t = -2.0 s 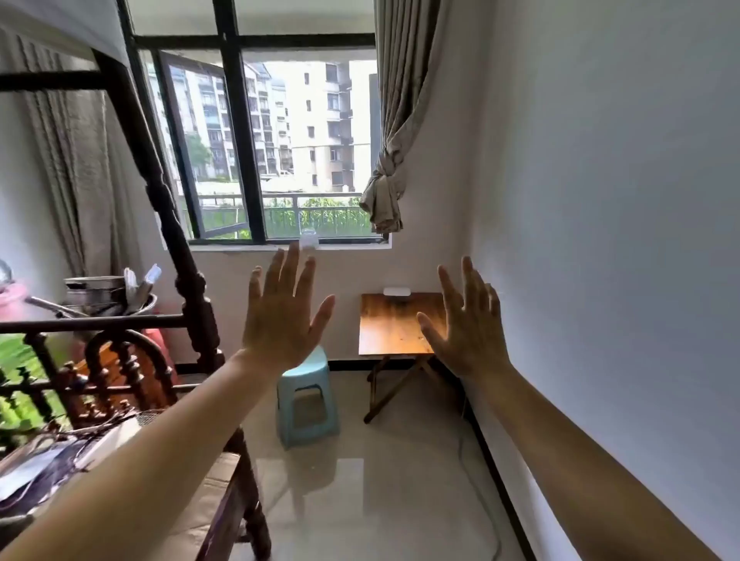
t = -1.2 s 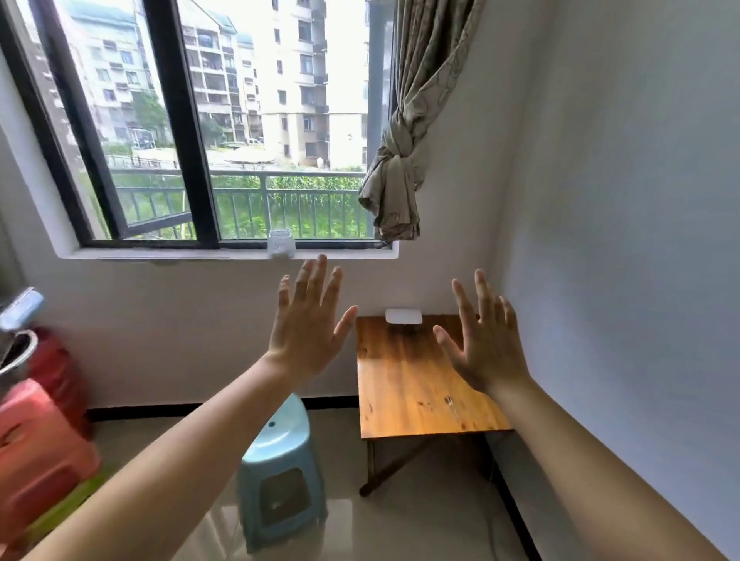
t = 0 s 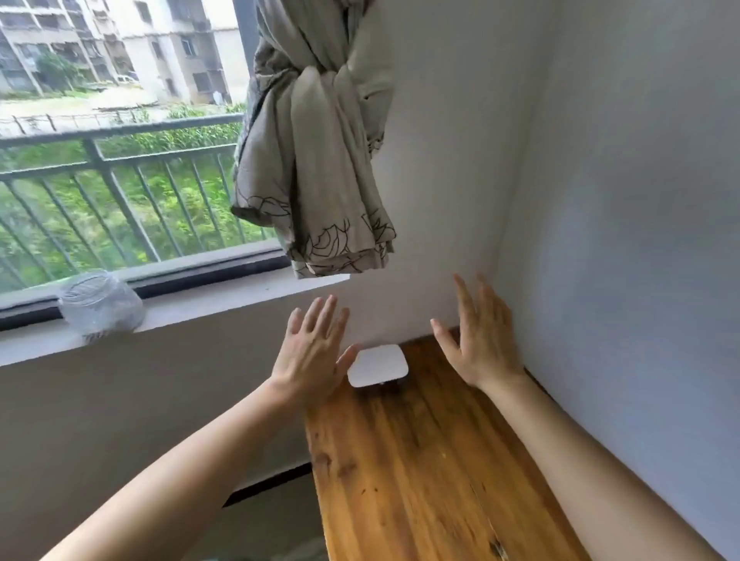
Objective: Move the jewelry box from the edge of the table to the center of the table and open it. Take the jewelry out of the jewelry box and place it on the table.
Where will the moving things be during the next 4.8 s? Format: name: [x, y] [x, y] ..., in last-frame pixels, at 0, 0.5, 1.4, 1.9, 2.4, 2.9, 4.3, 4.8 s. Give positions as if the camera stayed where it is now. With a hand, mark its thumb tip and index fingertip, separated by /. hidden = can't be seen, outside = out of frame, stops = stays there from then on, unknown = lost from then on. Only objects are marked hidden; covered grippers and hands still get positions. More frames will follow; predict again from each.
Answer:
clear plastic jewelry box with white lid: [378, 369] [378, 369] [378, 369] [373, 366] [373, 408] [373, 451] [373, 443] [373, 443]
left hand: [358, 343]/[344, 308] [396, 308]/[391, 287] [382, 355]/[379, 343] [356, 372]/[348, 353] [357, 417]/[359, 389] [349, 463]/[362, 421] [363, 399]/[367, 388] [342, 459]/[360, 445]
right hand: [434, 319]/[457, 276] [445, 324]/[473, 302] [407, 384]/[425, 376] [397, 383]/[413, 371] [392, 430]/[412, 424] [384, 487]/[408, 481] [374, 485]/[397, 470] [369, 469]/[374, 445]

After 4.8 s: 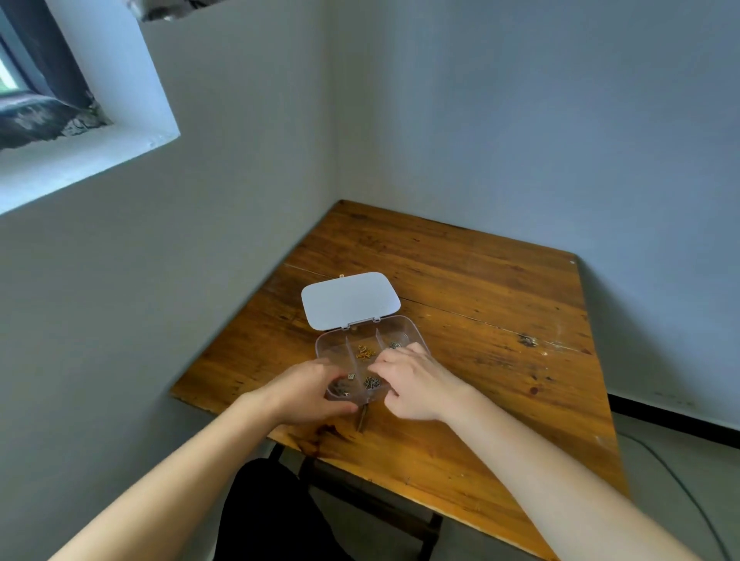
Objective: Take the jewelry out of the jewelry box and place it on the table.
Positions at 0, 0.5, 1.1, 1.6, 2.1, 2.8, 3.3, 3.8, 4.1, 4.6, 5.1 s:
silver bracelet with pale beads: [340, 389] hidden hidden [352, 356] [445, 311] [476, 406] [467, 420] stops
silver necklace with round pendant: [371, 383] [374, 385] [377, 388] [404, 355] [485, 330] [543, 423] stops
left hand: [358, 404]/[357, 375] [353, 400]/[357, 385] [351, 406]/[348, 406] [352, 353]/[345, 350] [433, 250]/[427, 255] [467, 408]/[468, 406] [398, 349]/[399, 347] [354, 371]/[355, 377] [354, 369]/[354, 378] [361, 366]/[362, 357] [403, 343]/[406, 337]
right hand: [392, 385]/[370, 361] [386, 392]/[372, 388] [372, 395]/[374, 391] [419, 323]/[417, 324] [524, 289]/[521, 287] [543, 418]/[542, 412] [488, 376]/[477, 363] [418, 389]/[407, 373] [424, 381]/[407, 380] [402, 387]/[399, 380] [423, 367]/[424, 362]

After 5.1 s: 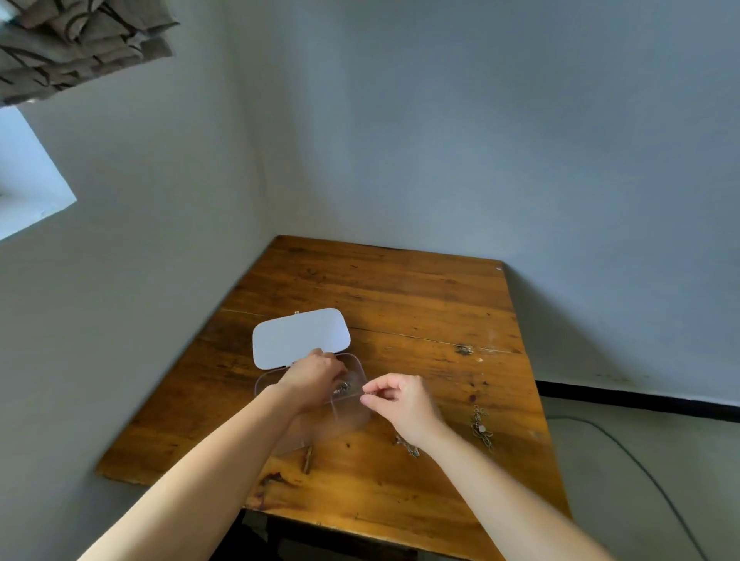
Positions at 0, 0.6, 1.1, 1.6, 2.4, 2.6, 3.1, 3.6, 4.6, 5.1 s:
gold chain: [307, 391] [307, 391] [307, 391] [307, 391] [307, 391] [309, 388] [315, 379] [321, 368] [459, 417] [467, 414]
thin silver necklace: hidden [419, 357] [475, 434] [488, 467] [483, 445] stops
small silver chain: [342, 387] [396, 393] [447, 398] [425, 438] stops
left hand: [344, 373]/[348, 366] [337, 379]/[346, 374] [430, 381]/[433, 381] [403, 403]/[410, 393] [292, 413]/[286, 400] [291, 415]/[288, 401] [289, 412]/[288, 402] [288, 411]/[286, 404] [396, 465]/[400, 445] [432, 458]/[427, 435]
right hand: [361, 395]/[361, 390] [425, 347]/[425, 341] [480, 424]/[475, 410] [486, 426]/[475, 416] [329, 393]/[307, 379] [324, 403]/[306, 392] [317, 400]/[311, 396] [328, 342]/[322, 336] [463, 386]/[456, 372] [482, 463]/[498, 434]

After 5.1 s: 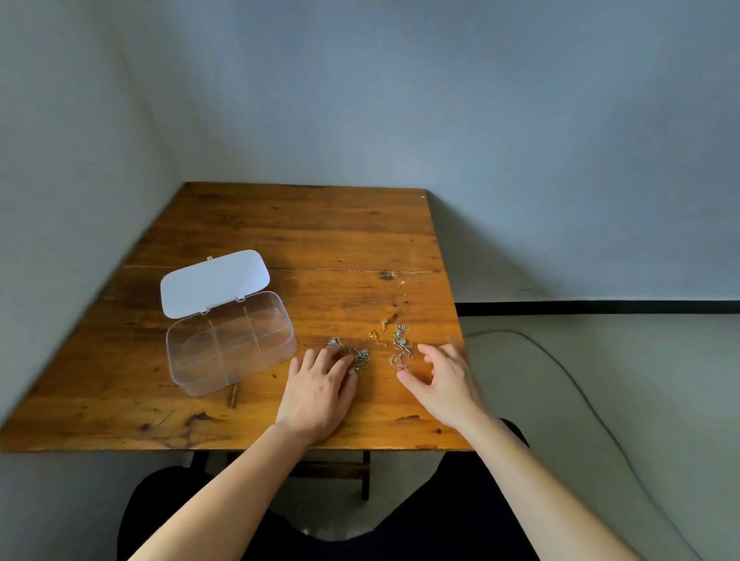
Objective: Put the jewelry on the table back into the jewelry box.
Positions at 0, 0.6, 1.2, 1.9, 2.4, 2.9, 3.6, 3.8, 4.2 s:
silver bracelet with pale beads: [336, 345] [336, 345] [336, 343] [316, 315] [199, 323] [205, 372] stops
silver necklace with round pendant: [400, 337] [400, 337] [402, 330] [387, 295] [262, 260] [228, 304] [239, 359] stops
thin silver necklace: [399, 357] [401, 362] [406, 378] stops
left hand: [354, 373]/[351, 355] [355, 377]/[348, 374] [360, 357]/[359, 353] [305, 279]/[312, 285] [182, 282]/[190, 287] [187, 335]/[192, 335] [200, 342]/[202, 337] [268, 342]/[266, 334] [344, 373]/[342, 337]
right hand: [401, 370]/[418, 345] [406, 377]/[414, 382] [405, 333]/[412, 321] [392, 254]/[388, 258] [264, 211]/[265, 212] [228, 249]/[229, 252] [291, 320]/[277, 319] [364, 332]/[355, 324] [400, 405]/[415, 351]

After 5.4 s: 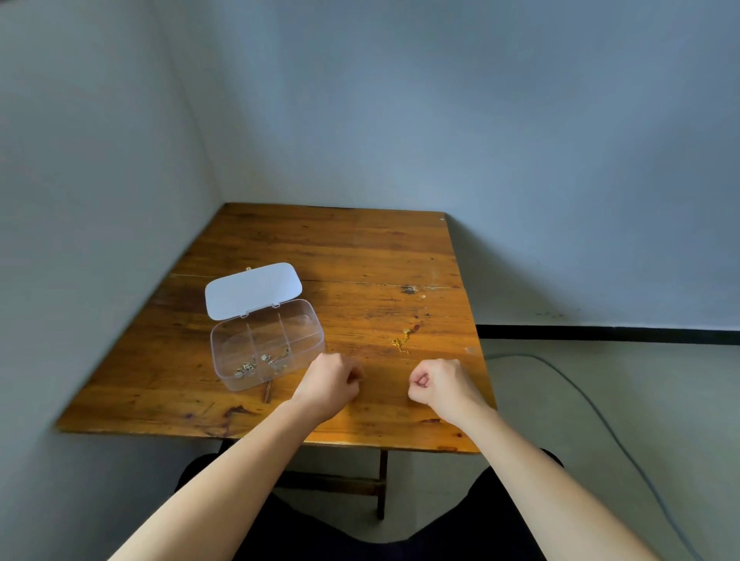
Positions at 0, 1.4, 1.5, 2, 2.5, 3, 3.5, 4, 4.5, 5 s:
gold chain: [402, 340] [402, 340] [402, 340] [402, 340] [402, 340] [400, 289] [397, 244] [393, 274] stops
thin silver necklace: hidden [239, 321] [233, 338] [236, 349] stops
left hand: [351, 377]/[362, 375] [208, 342]/[218, 339] [207, 344]/[218, 340] [203, 350]/[211, 338] [336, 343]/[337, 330] [356, 356]/[360, 332] [362, 340]/[361, 317] [363, 338]/[361, 316] [253, 296]/[250, 281] [188, 280]/[178, 286]
right hand: [411, 387]/[412, 383] [235, 306]/[234, 306] [229, 321]/[228, 323] [245, 310]/[252, 328] [392, 342]/[404, 318] [395, 340]/[396, 344] [406, 229]/[405, 234] [392, 276]/[390, 271] [341, 292]/[340, 293] [319, 316]/[318, 311]

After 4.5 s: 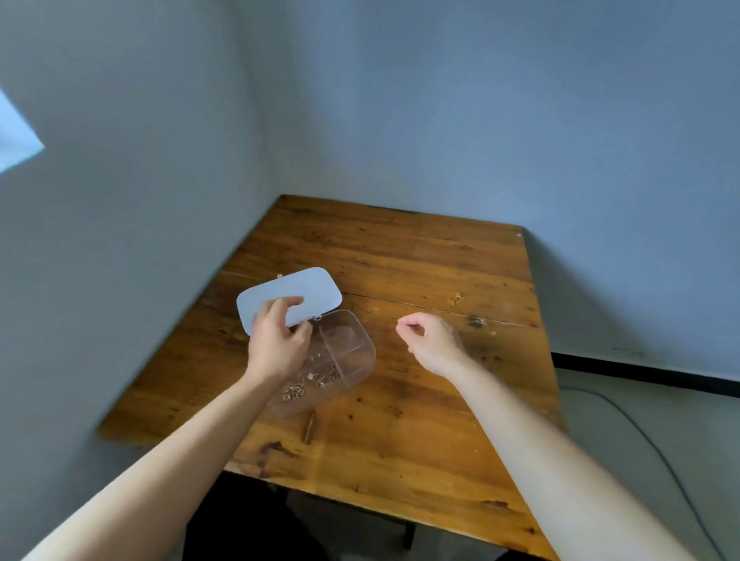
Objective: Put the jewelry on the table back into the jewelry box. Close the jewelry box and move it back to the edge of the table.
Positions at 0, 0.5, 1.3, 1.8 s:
clear plastic jewelry box with white lid: [318, 359] [310, 359] [313, 363] [288, 349]
left hand: [303, 320]/[301, 300] [236, 291]/[227, 293] [278, 400]/[274, 372] [289, 397]/[254, 335]
right hand: [399, 322]/[398, 320] [372, 346]/[370, 337] [369, 348]/[373, 344] [338, 360]/[345, 333]

